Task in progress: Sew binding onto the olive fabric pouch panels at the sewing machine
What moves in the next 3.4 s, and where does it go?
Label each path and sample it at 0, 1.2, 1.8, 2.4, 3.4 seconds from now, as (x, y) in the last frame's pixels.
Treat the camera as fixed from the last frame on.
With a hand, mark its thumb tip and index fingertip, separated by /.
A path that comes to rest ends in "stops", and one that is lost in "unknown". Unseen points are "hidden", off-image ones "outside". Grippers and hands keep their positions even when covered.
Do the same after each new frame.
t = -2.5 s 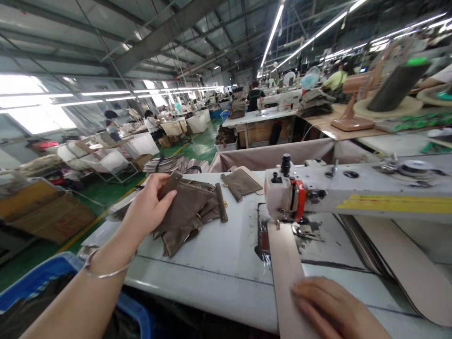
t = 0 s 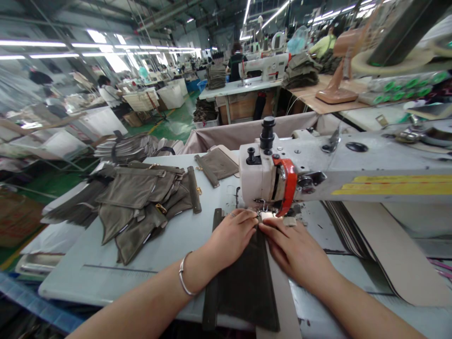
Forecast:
olive fabric pouch panel: (244, 274) (239, 253) (236, 227) (234, 209) (232, 191)
beige rounded strip: (280, 287) (274, 263) (272, 240) (269, 226) (266, 219)
left hand: (256, 226)/(262, 222) (262, 317)/(273, 307) (259, 277)/(269, 271) (255, 247)/(265, 243) (253, 218)/(260, 219)
right hand: (273, 241)/(261, 227) (287, 298)/(269, 277) (282, 286)/(266, 268) (275, 266)/(264, 251) (268, 239)/(261, 221)

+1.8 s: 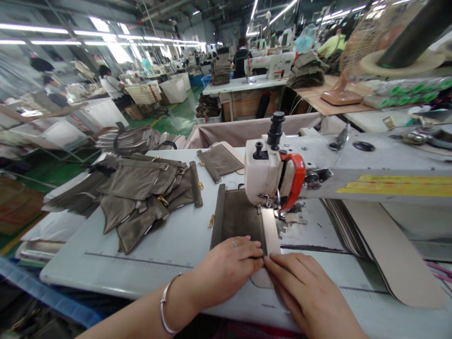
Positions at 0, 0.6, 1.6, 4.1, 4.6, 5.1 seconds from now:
olive fabric pouch panel: (237, 222) (235, 204) (233, 186) hidden hidden hidden
beige rounded strip: (271, 235) (269, 223) (266, 215) hidden hidden hidden
beige rounded strip: (394, 250) (394, 250) (394, 250) (270, 277) (269, 274) (266, 271)
left hand: (257, 271)/(268, 265) (255, 242)/(264, 238) (253, 214)/(260, 215) (259, 249)/(264, 229) (260, 250)/(265, 231) (257, 245)/(262, 226)
right hand: (280, 280)/(265, 263) (273, 261)/(263, 246) (267, 235)/(261, 217) unknown

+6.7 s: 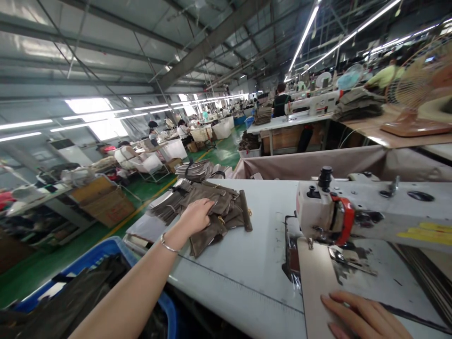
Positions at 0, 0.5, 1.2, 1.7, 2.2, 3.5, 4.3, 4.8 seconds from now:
olive fabric pouch panel: (209, 202) (207, 208) (222, 215) (247, 259) (293, 301) (300, 299) (294, 279) (292, 257)
beige rounded strip: hidden hidden (326, 312) (327, 322) (343, 338) (345, 336) (331, 298) (327, 273)
left hand: (209, 217)/(215, 204) (233, 197)/(225, 199) (223, 202)/(213, 185) (260, 230)/(258, 225) (302, 250)/(304, 250) (310, 257)/(315, 258) outside (316, 329)/(327, 325)

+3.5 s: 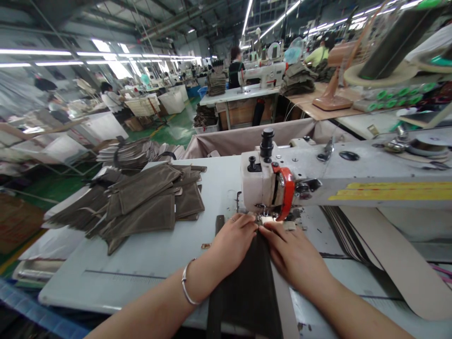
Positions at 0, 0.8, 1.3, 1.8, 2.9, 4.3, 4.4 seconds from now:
olive fabric pouch panel: (244, 282) (240, 262) (239, 240) (237, 223) (231, 194) hidden hidden
beige rounded strip: (282, 292) (273, 263) (271, 242) (269, 231) (262, 220) hidden hidden
beige rounded strip: (399, 259) (399, 259) (399, 259) (399, 259) (399, 259) (298, 287) (293, 282)
left hand: (257, 230)/(262, 229) outside/(266, 326) (260, 300)/(269, 291) (256, 267)/(266, 262) (253, 222)/(258, 222) (259, 249)/(264, 236) (260, 251)/(265, 239)
right hand: (272, 244)/(260, 229) (284, 296)/(269, 275) (280, 290)/(265, 268) (279, 276)/(265, 259) (268, 241)/(261, 223) unknown

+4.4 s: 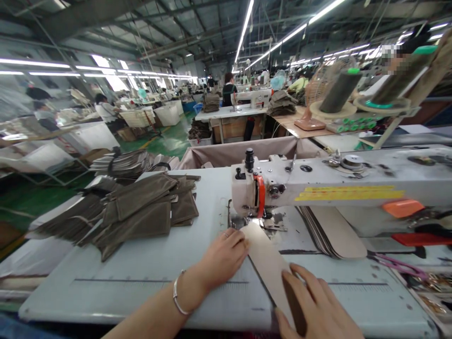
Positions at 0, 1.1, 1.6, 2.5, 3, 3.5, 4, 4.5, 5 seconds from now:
olive fabric pouch panel: (139, 222) (139, 222) (143, 221) (220, 292) (237, 290) (231, 282) (232, 281) (236, 278) (237, 281)
beige rounded strip: (272, 269) (253, 271) (254, 274) (257, 280) (266, 275) stops
left hand: (248, 251)/(253, 241) (247, 248)/(253, 233) (151, 202)/(152, 189) (217, 234)/(214, 232) (233, 231)/(239, 234) (243, 226)/(246, 227) (242, 222)/(245, 225) (242, 221)/(244, 225) (247, 234)/(252, 232)
right hand: (279, 307)/(281, 275) (282, 305)/(262, 280) unknown

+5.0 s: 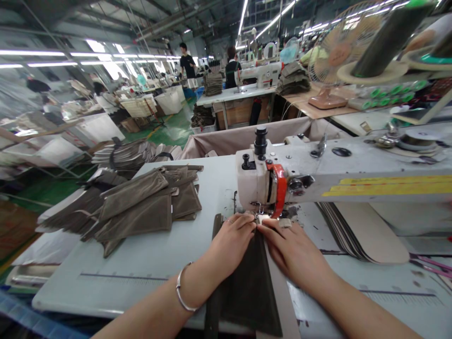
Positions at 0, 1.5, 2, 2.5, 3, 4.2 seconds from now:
olive fabric pouch panel: (246, 282) (235, 232) (233, 213) (229, 199) (228, 193) hidden
beige rounded strip: (282, 290) (268, 243) (266, 228) (263, 224) (261, 221) hidden
beige rounded strip: (372, 233) (372, 233) (372, 233) (372, 233) (372, 233) (389, 232)
left hand: (256, 230)/(261, 228) (256, 288)/(266, 279) (255, 254)/(263, 250) (254, 232)/(260, 230) (250, 225)/(257, 222) (243, 227)/(247, 213)
right hand: (272, 243)/(259, 227) (281, 283)/(265, 263) (280, 266)/(265, 249) (271, 252)/(261, 235) (270, 241)/(260, 225) (375, 246)/(394, 223)

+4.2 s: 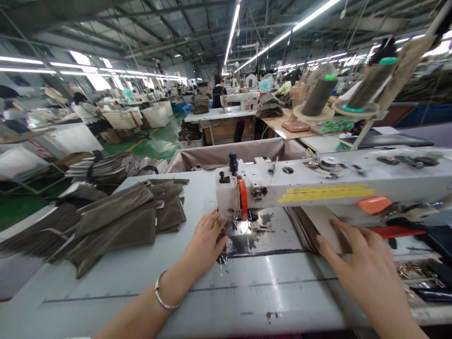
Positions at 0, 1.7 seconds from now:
beige rounded strip: (328, 228) (244, 282)
left hand: (225, 235)/(229, 222) (234, 249)/(241, 239)

